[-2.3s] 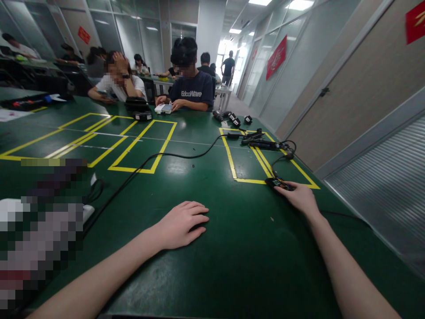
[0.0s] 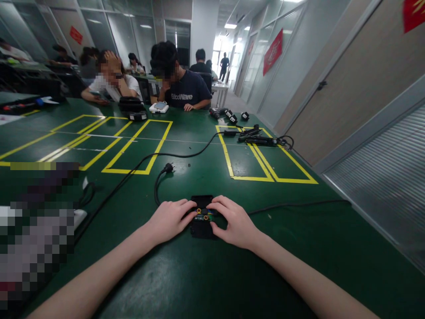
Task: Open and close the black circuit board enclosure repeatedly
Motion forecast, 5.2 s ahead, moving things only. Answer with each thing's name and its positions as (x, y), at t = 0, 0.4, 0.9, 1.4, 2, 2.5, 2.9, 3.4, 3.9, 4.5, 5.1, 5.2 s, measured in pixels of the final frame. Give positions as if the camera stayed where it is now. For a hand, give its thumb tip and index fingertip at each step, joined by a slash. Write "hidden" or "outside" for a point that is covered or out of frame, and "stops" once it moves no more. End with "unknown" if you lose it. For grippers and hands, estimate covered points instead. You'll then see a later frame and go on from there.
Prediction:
black enclosure base: (203, 231) (203, 231) (203, 231) (205, 225) (205, 225) (205, 225) (205, 225) (205, 225) (205, 225) (205, 220) stops
black enclosure lid: (202, 200) (202, 200) (202, 200) (202, 200) (202, 200) (202, 200) (204, 201) (204, 206) (206, 217) stops
green circuit board with power cord: (203, 215) (203, 216) (205, 227) (204, 220) (205, 220) (206, 219) (205, 220) (205, 220) hidden hidden hidden hidden
left hand: (195, 213)/(197, 208) (190, 215)/(191, 213) (185, 226)/(189, 227) (187, 220)/(189, 224) (188, 219)/(188, 227) (190, 209)/(192, 214) (192, 208)/(194, 199) (192, 210)/(194, 204) (186, 213)/(195, 214) (199, 223)/(198, 214) (202, 222)/(202, 216) (203, 223)/(205, 213)
right hand: (214, 221)/(206, 211) (222, 217)/(221, 217) (223, 224)/(221, 226) (220, 219)/(216, 218) (220, 221)/(220, 227) (219, 207)/(219, 215) (215, 207)/(213, 201) (214, 208)/(211, 202) (219, 212)/(211, 213) (211, 222)/(211, 215) (207, 225)/(204, 213) (207, 224)/(203, 214)

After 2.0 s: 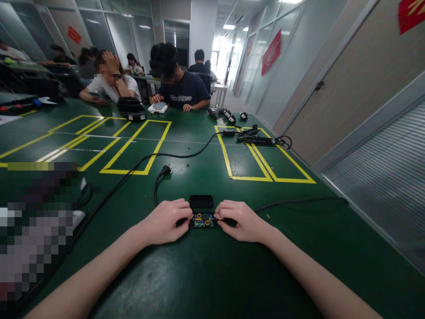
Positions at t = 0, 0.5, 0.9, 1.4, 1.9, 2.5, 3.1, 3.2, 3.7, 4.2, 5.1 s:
black enclosure lid: (201, 201) (201, 201) (203, 201) (203, 206) (205, 217) (204, 213) (204, 216) (204, 214) (200, 213) (201, 213) (206, 214)
left hand: (187, 219)/(187, 227) (189, 210)/(191, 214) (191, 208)/(193, 200) (191, 210)/(193, 204) (185, 213)/(194, 214) (198, 223)/(197, 214) (200, 223)/(201, 217) (202, 223)/(204, 213) (205, 221)/(206, 209) (204, 222)/(202, 214) (203, 224)/(207, 204)
right hand: (219, 221)/(219, 226) (218, 207)/(218, 215) (214, 207)/(212, 201) (212, 208)/(210, 202) (218, 212)/(210, 213) (210, 222)/(210, 215) (206, 225)/(203, 213) (206, 224)/(202, 214) (211, 225)/(200, 220) (206, 225)/(200, 215) (213, 225)/(200, 208)

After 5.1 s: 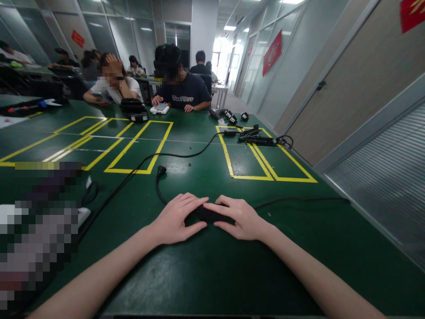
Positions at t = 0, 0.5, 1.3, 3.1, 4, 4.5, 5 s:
black enclosure base: (208, 217) (284, 165) (286, 175) (277, 180) (211, 235) (204, 237) (204, 237)
black enclosure lid: (208, 213) (284, 161) (286, 172) hidden (204, 205) (203, 201) (203, 200)
green circuit board with power cord: hidden hidden hidden (280, 179) (212, 218) (211, 220) (209, 218)
left hand: (204, 222)/(209, 202) (202, 224)/(199, 225) (202, 225)/(200, 227) (203, 225)/(200, 228) (206, 231)/(209, 211) (205, 248)/(212, 204) (204, 230)/(209, 207)
right hand: (215, 223)/(202, 206) (280, 165)/(282, 156) (280, 174)/(288, 169) (270, 180)/(274, 176) (213, 226)/(206, 214) (211, 228)/(205, 218) (207, 224)/(204, 209)

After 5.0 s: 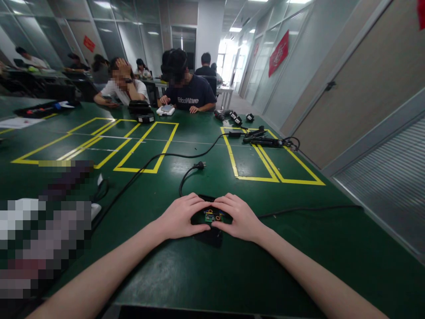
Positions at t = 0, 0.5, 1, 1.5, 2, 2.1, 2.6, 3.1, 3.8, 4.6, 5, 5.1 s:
black enclosure base: (209, 237) (209, 237) (209, 237) (209, 237) (209, 237) (209, 237) (209, 237) (209, 222) stops
green circuit board with power cord: (213, 217) (213, 218) (209, 214) (209, 214) (209, 212) (208, 211) (210, 227) (208, 217) (209, 218) stops
left hand: (209, 229)/(213, 207) (204, 217)/(201, 218) (199, 212)/(196, 215) (200, 212)/(196, 216) (197, 209)/(195, 211) (195, 209)/(194, 211) (192, 224)/(191, 226) (191, 217)/(191, 219) (193, 216)/(189, 222) (197, 216)/(202, 204) (198, 218)/(203, 213) (198, 219)/(204, 214)
right hand: (211, 223)/(208, 208) (216, 226)/(209, 213) (219, 219)/(218, 208) (218, 226)/(222, 221) (227, 213)/(225, 213) (226, 212)/(224, 213) (225, 221)/(223, 226) (223, 215)/(221, 218) (222, 215)/(224, 223) (218, 216)/(213, 198) (219, 211)/(215, 213) (218, 210)/(215, 211)

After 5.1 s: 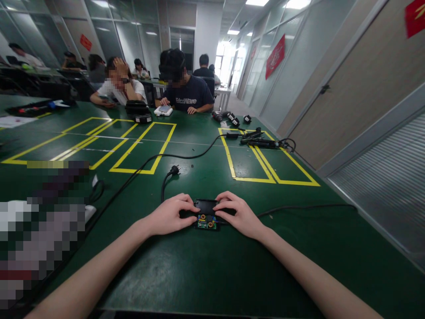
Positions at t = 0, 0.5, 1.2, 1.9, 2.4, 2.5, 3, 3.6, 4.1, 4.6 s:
black enclosure lid: (206, 206) (207, 206) (208, 207) (207, 215) (209, 217) (208, 215) (208, 217) (205, 216) (206, 215) (208, 214)
left hand: (195, 220)/(201, 215) (196, 220)/(201, 216) (194, 220)/(193, 209) (193, 221)/(197, 214) (196, 229)/(198, 219) (197, 226)/(202, 215) (207, 226)/(202, 220) (211, 224)/(204, 219) (210, 226)/(199, 220) (209, 230)/(208, 211)
right hand: (215, 211)/(213, 212) (216, 213)/(211, 202) (217, 213)/(212, 204) (216, 225)/(213, 217) (214, 232)/(206, 215) (214, 227)/(205, 213) (211, 227)/(208, 217) (215, 226)/(206, 217) (212, 225)/(207, 217) (213, 220)/(210, 213)

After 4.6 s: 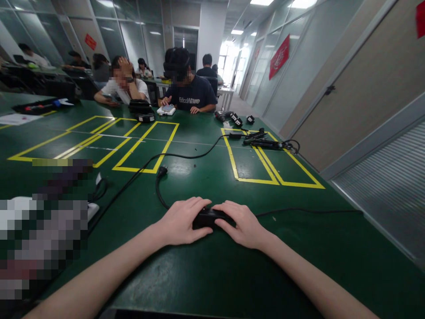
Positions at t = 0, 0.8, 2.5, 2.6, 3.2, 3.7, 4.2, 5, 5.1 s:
black enclosure base: (210, 220) (245, 180) hidden hidden (297, 182) (280, 183) (212, 250) (211, 256) (211, 256)
black enclosure lid: (210, 214) (245, 177) hidden hidden hidden hidden (207, 224) (208, 218) (209, 215)
green circuit board with power cord: hidden hidden hidden hidden (299, 179) (283, 182) (215, 235) (214, 236) (212, 230)
left hand: (211, 231)/(210, 212) (208, 218)/(215, 206) (206, 233)/(197, 236) (206, 233)/(197, 236) (205, 233)/(197, 236) (206, 233)/(197, 236) (212, 239)/(208, 227) (210, 249)/(207, 221) (210, 251)/(209, 218)
right hand: (215, 220)/(212, 214) (247, 185)/(247, 182) unknown

